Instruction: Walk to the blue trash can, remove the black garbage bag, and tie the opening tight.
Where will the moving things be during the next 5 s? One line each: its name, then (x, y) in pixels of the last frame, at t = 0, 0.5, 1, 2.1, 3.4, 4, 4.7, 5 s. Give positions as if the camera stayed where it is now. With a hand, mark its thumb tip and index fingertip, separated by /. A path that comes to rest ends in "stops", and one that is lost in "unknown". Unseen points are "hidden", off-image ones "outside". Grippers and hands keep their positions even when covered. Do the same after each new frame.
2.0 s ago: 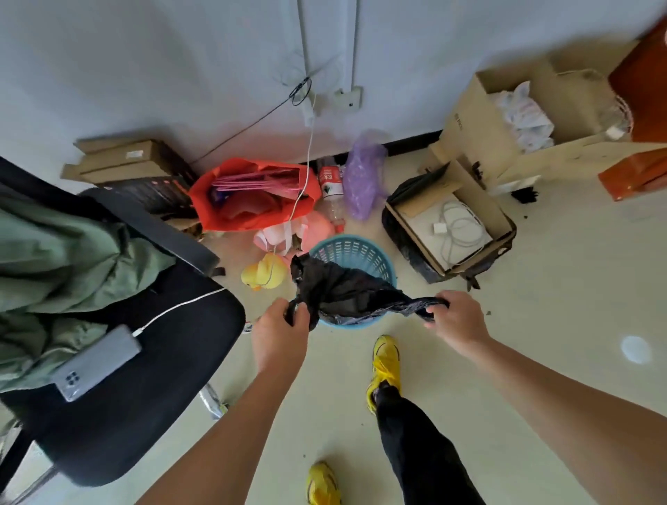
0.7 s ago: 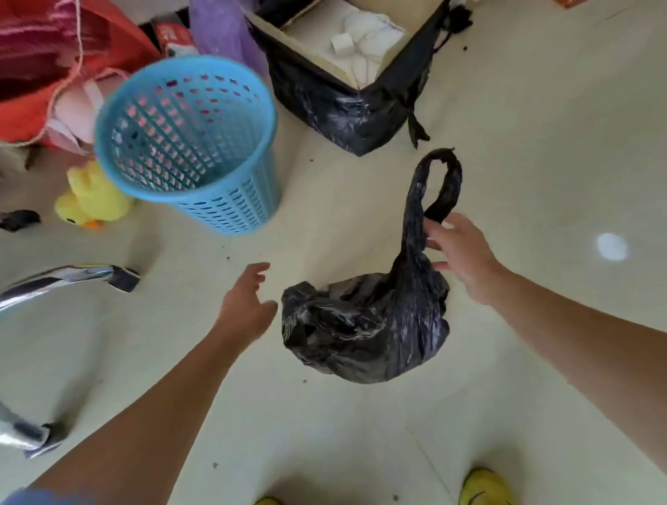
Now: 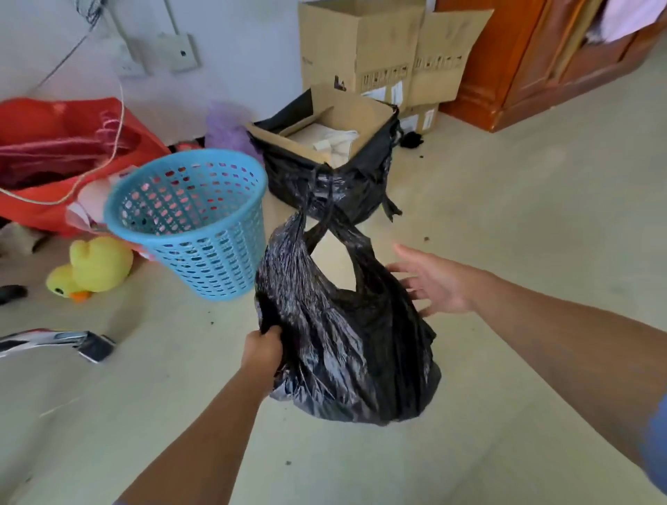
black garbage bag: (352, 344) (351, 364) (334, 356) (334, 341) (340, 378) (342, 380) (340, 371) (335, 365)
left hand: (277, 331)/(280, 338) (299, 317)/(316, 318) (249, 314)/(248, 318) (269, 283)/(301, 283) (324, 339)/(314, 348) (335, 337)/(326, 337) (279, 289)/(285, 284) (240, 311)/(248, 305)
right hand: (388, 248)/(378, 276) (352, 308)/(371, 281) (366, 303)/(361, 305) (375, 287)/(369, 283) (338, 265)/(324, 288) (343, 300)/(351, 294) (373, 261)/(347, 281) (429, 266)/(416, 275)

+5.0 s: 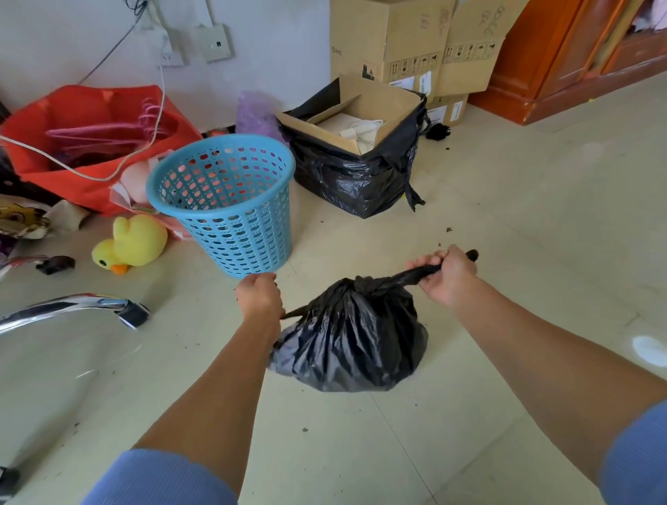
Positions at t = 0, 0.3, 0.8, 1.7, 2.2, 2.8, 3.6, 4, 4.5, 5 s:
black garbage bag: (354, 338) (358, 341) (359, 341) (369, 343) (361, 356) (353, 343) (355, 324) (358, 331) (353, 356) (367, 359)
left hand: (267, 283)/(275, 278) (335, 284)/(313, 321) (340, 312)/(298, 312) (319, 259)/(320, 257) (320, 295)/(317, 307) (340, 312)/(344, 306) (340, 317)/(346, 314) (342, 330)/(338, 319) (347, 297)/(348, 292) (369, 309)/(362, 305)
right hand: (450, 250)/(437, 256) (456, 257)/(462, 263) (399, 278)/(409, 300) (361, 296)/(375, 289) (340, 285)/(371, 313) (363, 267)/(358, 282) (397, 262)/(392, 260) (398, 272)/(396, 274) (378, 266)/(371, 284) (394, 269)/(387, 280)

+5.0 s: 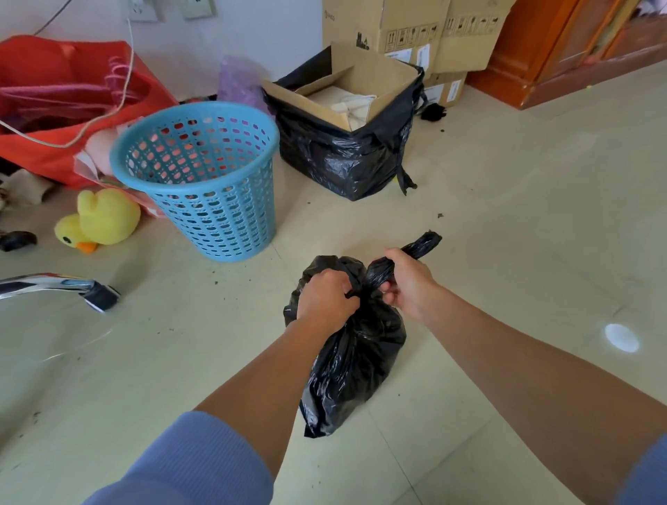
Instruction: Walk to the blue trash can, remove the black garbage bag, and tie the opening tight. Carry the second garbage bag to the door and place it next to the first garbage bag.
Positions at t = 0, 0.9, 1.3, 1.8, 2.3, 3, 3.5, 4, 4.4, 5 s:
black garbage bag: (350, 349) (342, 359) (337, 345) (322, 326) (421, 130) hidden hidden outside outside outside
left hand: (354, 297)/(347, 292) (348, 280)/(330, 290) (306, 287)/(296, 298) (258, 372)/(257, 378) (158, 272)/(164, 293) unknown
right hand: (382, 255)/(375, 267) (402, 250)/(389, 255) (399, 243)/(388, 256) (379, 266)/(385, 271) (505, 131)/(654, 81) unknown

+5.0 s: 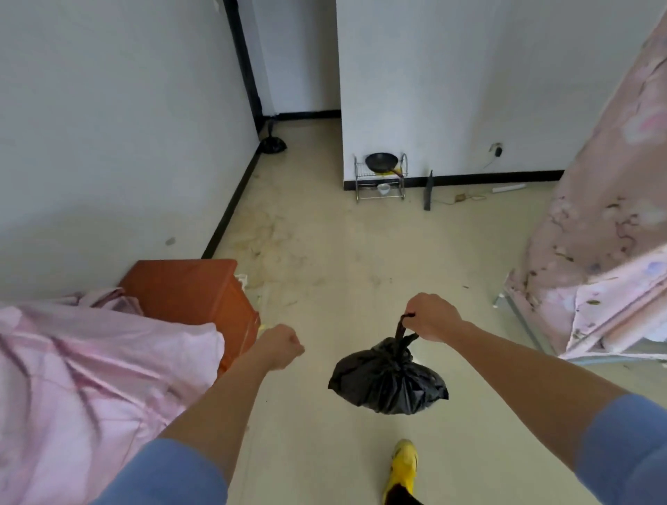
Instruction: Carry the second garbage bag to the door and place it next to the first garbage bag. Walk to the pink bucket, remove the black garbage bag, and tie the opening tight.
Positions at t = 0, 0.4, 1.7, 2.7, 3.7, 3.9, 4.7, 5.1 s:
black garbage bag: (388, 380) (364, 263) (306, 137) (280, 109) (270, 130) (267, 141) (271, 152) (271, 152)
left hand: (301, 347)/(295, 350) (285, 235)/(284, 239) (268, 116)/(266, 120) (254, 93)/(254, 95) (256, 115)/(256, 116) (257, 126)/(257, 128) (254, 119)/(255, 121) (252, 98)/(254, 100)
right hand: (408, 320)/(413, 326) (355, 209)/(358, 213) (297, 106)/(299, 108) (275, 86)/(277, 86) (268, 112)/(271, 114) (268, 123)/(269, 126) (265, 118)/(265, 120) (263, 96)/(266, 97)

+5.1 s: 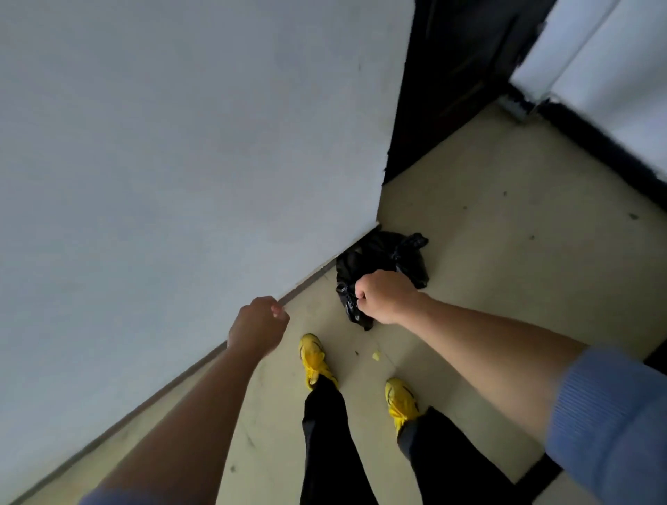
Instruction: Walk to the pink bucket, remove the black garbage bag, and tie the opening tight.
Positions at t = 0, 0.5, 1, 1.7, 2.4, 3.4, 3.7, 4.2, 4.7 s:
left hand: (278, 309)/(281, 315) outside unknown
right hand: (364, 296)/(371, 306) outside/(11, 461) unknown

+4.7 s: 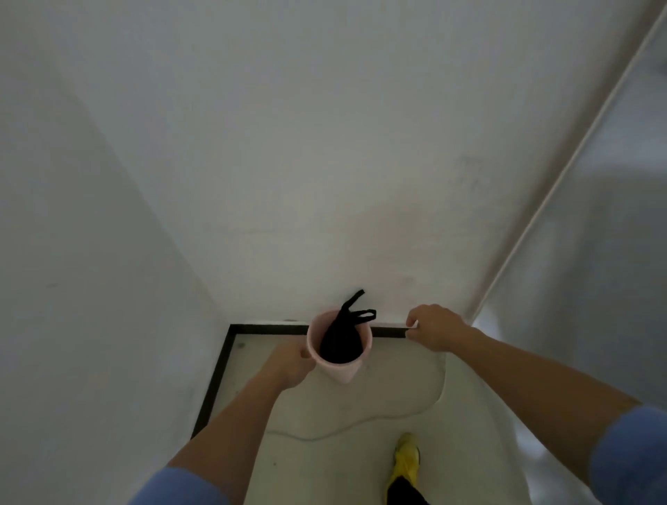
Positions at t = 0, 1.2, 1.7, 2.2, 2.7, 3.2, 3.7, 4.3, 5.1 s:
black garbage bag: (342, 339) (342, 331) (343, 334) (334, 318) (319, 331) (311, 429) (324, 490) (304, 490) (315, 503)
left hand: (312, 360)/(310, 366) (336, 338)/(331, 336) (336, 343)/(339, 340) (321, 331)/(320, 331) (301, 352)/(300, 350) (277, 446)/(278, 445) (290, 504)/(291, 500) (269, 473)/(269, 476) (275, 490)/(278, 484)
right hand: (406, 331)/(409, 325) (355, 289)/(362, 299) (365, 309)/(365, 321) (358, 287)/(360, 290) (348, 285)/(352, 290) (351, 359)/(352, 365) (361, 427)/(361, 432) (322, 488)/(321, 441) (339, 467)/(334, 473)

